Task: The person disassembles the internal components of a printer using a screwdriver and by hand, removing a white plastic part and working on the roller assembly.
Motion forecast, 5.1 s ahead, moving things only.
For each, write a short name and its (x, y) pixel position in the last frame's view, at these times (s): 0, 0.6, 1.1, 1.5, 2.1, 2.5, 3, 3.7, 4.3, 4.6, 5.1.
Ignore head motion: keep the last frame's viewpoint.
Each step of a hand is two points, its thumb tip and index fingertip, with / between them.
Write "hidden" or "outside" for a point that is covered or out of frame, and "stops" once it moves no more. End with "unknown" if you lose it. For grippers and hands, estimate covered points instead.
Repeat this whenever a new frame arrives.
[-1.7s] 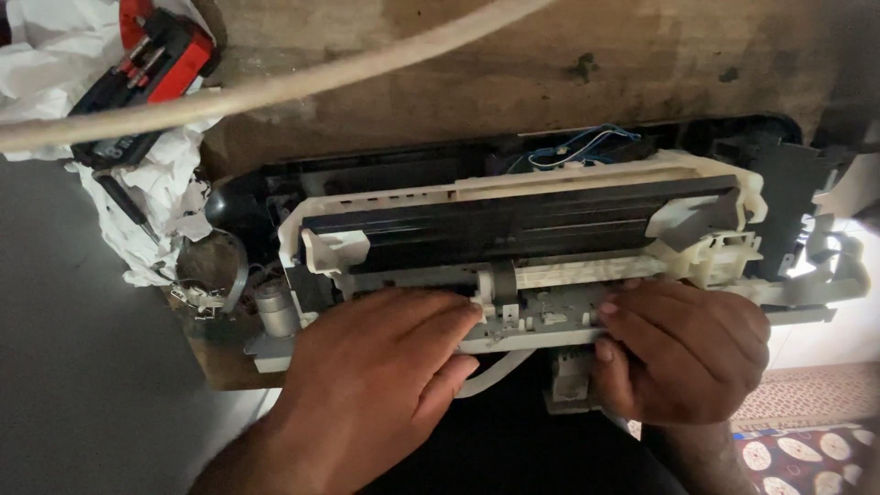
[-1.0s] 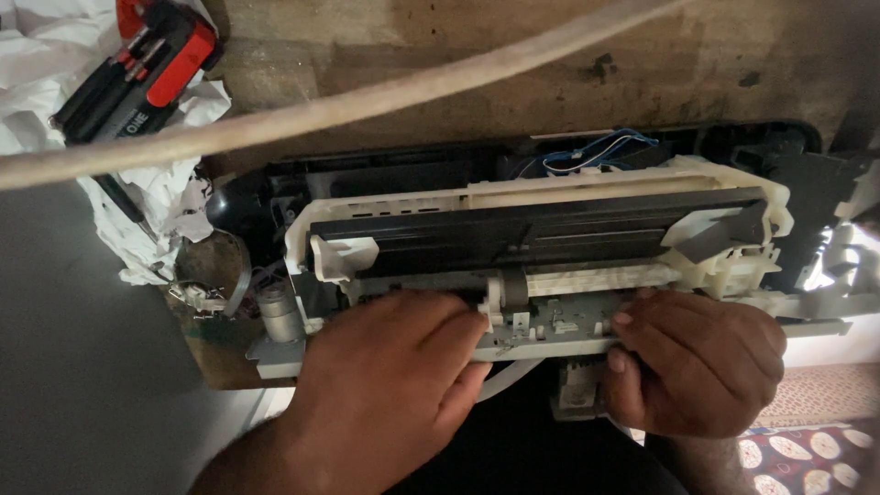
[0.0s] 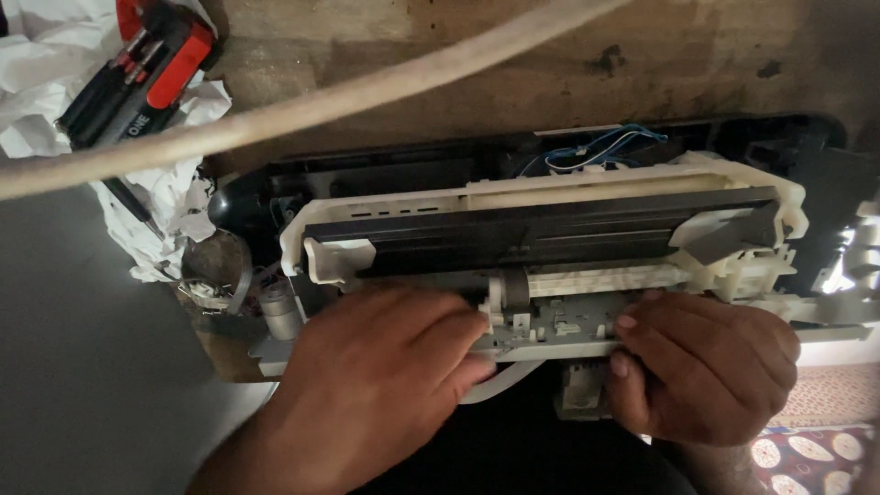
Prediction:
left hand: (480, 368)/(470, 343) (452, 338)/(454, 344) (443, 339)/(449, 345) (458, 337)/(452, 347) (459, 397)/(480, 331) (462, 380)/(467, 321) (476, 326)/(471, 336) (279, 486)/(238, 482) (288, 421)/(251, 342) (290, 396)/(238, 320) (284, 412)/(247, 332)
right hand: (625, 350)/(618, 325) (621, 351)/(615, 327) (621, 352)/(616, 328) (622, 352)/(614, 329) (620, 352)/(615, 330) (622, 350)/(613, 329) (615, 354)/(611, 330) outside (850, 321)/(831, 262) (847, 358)/(828, 275) (852, 380)/(823, 288)

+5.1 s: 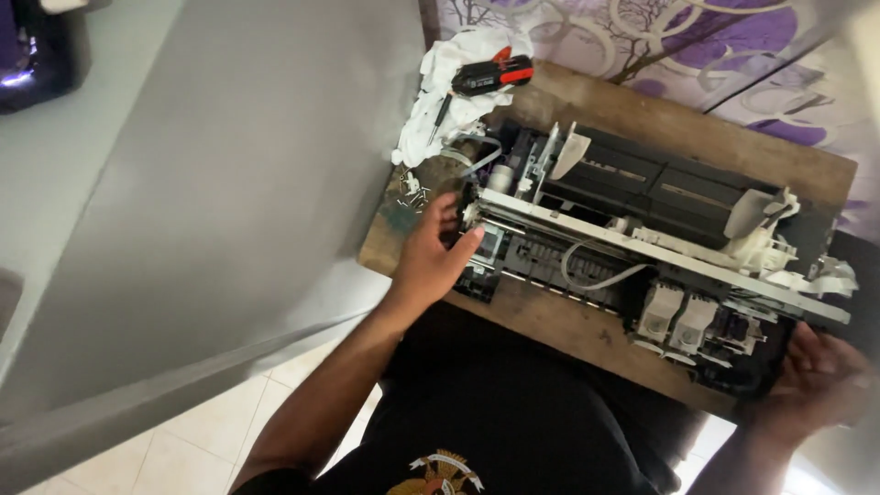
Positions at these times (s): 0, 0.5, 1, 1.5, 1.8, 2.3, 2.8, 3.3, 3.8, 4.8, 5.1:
red and black multi-bit screwdriver: (490, 76) (490, 76) (489, 75) (507, 32) (424, 92) (412, 88) (455, 186) (716, 397) outside outside outside
left hand: (478, 230)/(457, 199) (449, 117)/(447, 88) (472, 97)/(460, 80) (484, 74)/(480, 28) (422, 86)/(426, 89) (421, 78)/(426, 73) (436, 171)/(448, 187) (660, 427)/(643, 402) (749, 423)/(734, 407) (556, 251)/(558, 251) (552, 250)/(555, 251)
right hand: (859, 384)/(829, 342) (852, 382)/(814, 337) (846, 370)/(812, 340) (854, 375)/(813, 343) (854, 366)/(808, 336) (840, 361)/(810, 336) outside/(854, 355) (766, 461)/outside outside (849, 403)/outside (848, 404)/outside

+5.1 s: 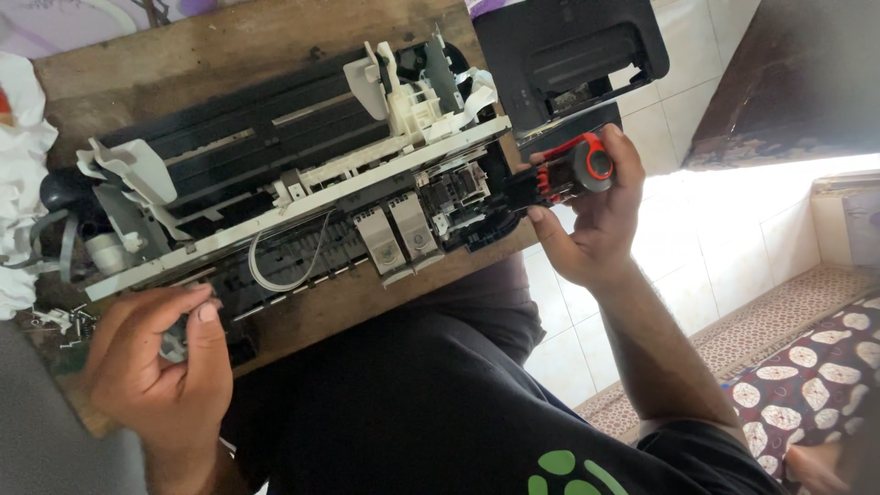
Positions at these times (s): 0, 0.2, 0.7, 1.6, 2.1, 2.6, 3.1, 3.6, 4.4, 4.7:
red and black multi-bit screwdriver: (564, 173) (565, 173) (558, 191) (545, 198) (571, 180) (560, 156) (560, 154) (558, 151) (543, 156) (545, 168)
left hand: (201, 293)/(207, 291) (203, 292)/(207, 291) (203, 293)/(207, 289) (203, 288)/(208, 289) (178, 308)/(177, 306) (166, 317)/(166, 317) (168, 313)/(166, 310) (177, 309)/(176, 304) (183, 304)/(186, 298) (189, 301)/(191, 296)
right hand: (532, 209)/(602, 138) (533, 206)/(604, 136) (522, 220)/(589, 159) (513, 226)/(544, 168) (539, 203)/(597, 145) (522, 179)/(579, 120) (527, 170)/(582, 118) (529, 165)/(581, 117) (507, 170)/(555, 126) (513, 180)/(560, 144)

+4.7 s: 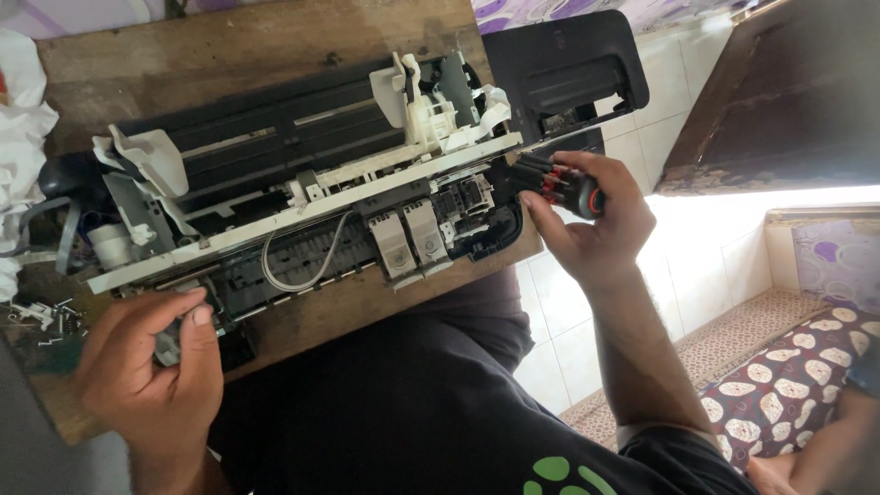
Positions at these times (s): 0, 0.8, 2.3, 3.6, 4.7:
red and black multi-bit screwdriver: (557, 183) (569, 179) (550, 178) (407, 378) outside
left hand: (196, 297)/(198, 292) (196, 295)/(201, 290) (211, 288)/(213, 285) (361, 465)/(315, 351) outside
right hand: (525, 193)/(573, 161) (535, 187)/(596, 152) (522, 193)/(571, 160) (415, 421)/(432, 327) (494, 245)/(516, 196)

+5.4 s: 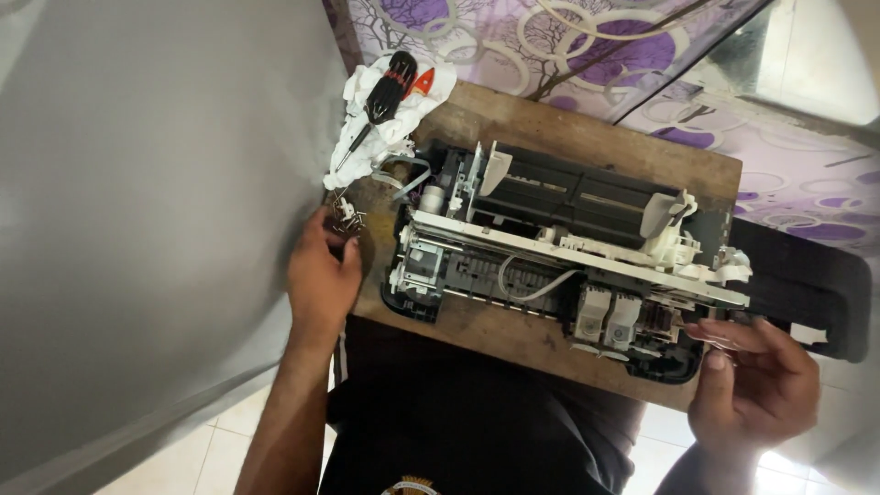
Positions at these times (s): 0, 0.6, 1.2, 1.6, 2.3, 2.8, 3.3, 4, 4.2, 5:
small white plastic part: (348, 212) (348, 212) (347, 207) (349, 206) (348, 208) (338, 211) (337, 224) (349, 224) (350, 225) (345, 231)
thin metal wire spring: (718, 341) (709, 340) (703, 340) (712, 344) (860, 392) outside hidden hidden hidden hidden
left hand: (353, 242)/(324, 207) (358, 224)/(333, 199) (358, 224)/(340, 197) (353, 222)/(343, 205) (343, 217)/(344, 216) (331, 219)/(331, 221) (324, 237)/(326, 230) (331, 235)/(336, 232) stops
right hand: (718, 346)/(761, 326) (708, 345)/(746, 326) (701, 344)/(736, 323) (711, 345)/(745, 324) (859, 388)/outside outside (744, 370)/(732, 345) (669, 333)/(682, 294) (666, 329)/(679, 294) (659, 342)/(657, 344)

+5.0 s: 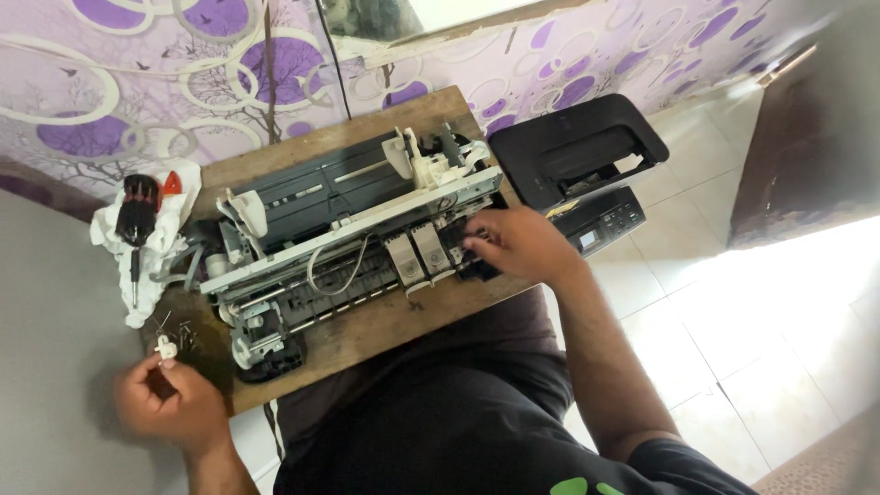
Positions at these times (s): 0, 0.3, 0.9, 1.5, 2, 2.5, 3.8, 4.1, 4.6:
small white plastic part: (166, 348) (167, 366) (285, 305) (382, 293) (444, 294) (484, 264) (516, 216) (478, 228) (471, 222)
thin metal wire spring: hidden hidden (507, 225) (436, 297) (482, 293) (511, 267) hidden hidden hidden
left hand: (160, 365)/(160, 359) (165, 378)/(163, 373) (281, 327)/(281, 315) (390, 309)/(384, 304) (449, 305)/(442, 300) (447, 303)/(444, 287) (480, 231)/(468, 212) (363, 244)/(366, 230) (323, 270)/(322, 258)
right hand: (466, 242)/(473, 244) (477, 229)/(477, 219) (466, 221)/(464, 203) (397, 308)/(391, 286) (447, 303)/(441, 283) (484, 265)/(483, 256) (515, 224)/(518, 209) (483, 229)/(482, 220) (481, 229)/(478, 215)

